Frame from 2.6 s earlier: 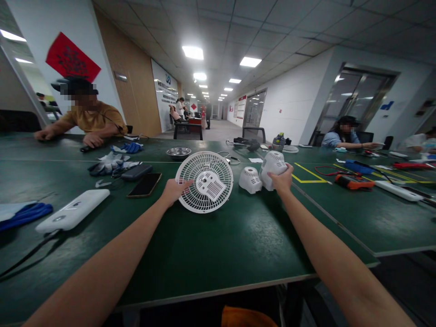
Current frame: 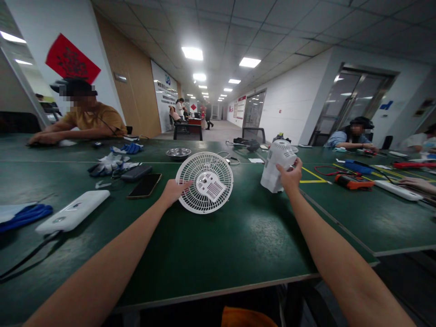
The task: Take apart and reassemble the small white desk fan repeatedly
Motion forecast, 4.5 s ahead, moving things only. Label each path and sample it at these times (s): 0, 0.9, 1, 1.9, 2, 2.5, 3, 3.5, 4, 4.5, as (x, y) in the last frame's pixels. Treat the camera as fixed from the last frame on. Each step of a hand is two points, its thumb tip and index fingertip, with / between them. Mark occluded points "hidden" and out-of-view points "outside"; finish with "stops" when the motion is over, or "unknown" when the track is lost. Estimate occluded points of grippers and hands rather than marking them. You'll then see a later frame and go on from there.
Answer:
white fan grille with motor: (204, 183) (204, 182) (204, 182) (204, 182) (204, 182) (204, 182) (207, 182) (209, 188) (205, 202) (207, 201)
white plastic motor cover: (283, 154) (239, 175) stops
left hand: (193, 182)/(191, 182) (194, 182)/(191, 183) (193, 182)/(191, 183) (193, 182)/(191, 182) (193, 182)/(191, 182) (193, 182)/(191, 183) (194, 178)/(191, 183) (177, 170)/(193, 183) (194, 182)/(195, 186) (196, 183)/(196, 186)
right hand: (278, 165)/(295, 157) (241, 186)/(250, 175) (241, 187)/(251, 176) (245, 182)/(249, 186) (240, 183)/(245, 188) (226, 182)/(218, 188) (224, 182)/(216, 183) (227, 184)/(237, 172) (220, 200)/(224, 180) (241, 181)/(248, 164)

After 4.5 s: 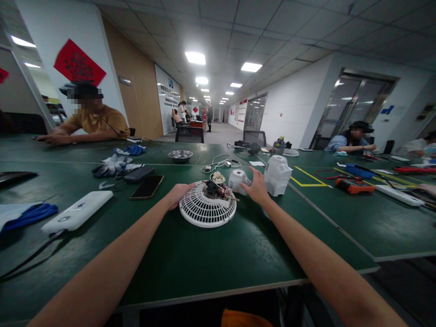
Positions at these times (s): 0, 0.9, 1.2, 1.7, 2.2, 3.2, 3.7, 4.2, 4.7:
white fan grille with motor: (208, 203) (208, 204) (208, 205) (207, 206) (208, 206) (206, 212) (206, 213) (206, 212) (213, 209)
white plastic motor cover: (238, 181) (225, 176) (219, 175) (216, 181) (217, 184) stops
left hand: (197, 185)/(197, 188) (197, 185)/(197, 188) (198, 184)/(197, 189) (197, 184)/(197, 189) (200, 184)/(199, 177) (210, 201)/(210, 189) (209, 198)/(209, 189) (209, 200)/(210, 188) (214, 205)/(211, 168)

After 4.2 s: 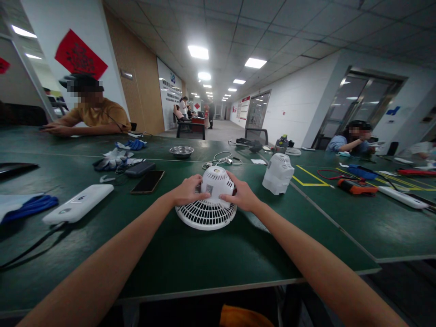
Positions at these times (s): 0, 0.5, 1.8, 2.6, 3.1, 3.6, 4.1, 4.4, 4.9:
white fan grille with motor: (206, 209) (213, 206) (214, 207) (212, 190) (213, 184) (215, 184) (216, 186) (213, 184) (207, 182)
white plastic motor cover: (217, 184) (219, 184) (219, 185) (228, 173) hidden hidden hidden (252, 174) (252, 181)
left hand: (209, 196)/(210, 184) (214, 201)/(212, 165) (216, 204)/(214, 168) (187, 168)/(195, 175) (201, 178)/(200, 179) (203, 177)/(200, 179) (204, 178)/(201, 180) (200, 178)/(198, 179) (195, 179)/(192, 179)
right hand: (222, 196)/(224, 170) (226, 197)/(225, 170) (221, 200)/(223, 170) (230, 186)/(237, 167) (234, 179)/(223, 185) (232, 180)/(225, 184) unknown

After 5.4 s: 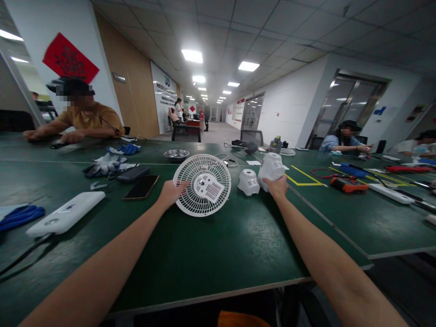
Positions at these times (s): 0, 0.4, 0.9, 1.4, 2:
stack of white motor covers: (271, 172) (261, 161) (256, 166) (276, 169) (276, 169)
right hand: (264, 178)/(280, 175) (254, 167)/(272, 164) (252, 172)/(268, 169) (270, 174)/(287, 171) (275, 168)/(291, 162)

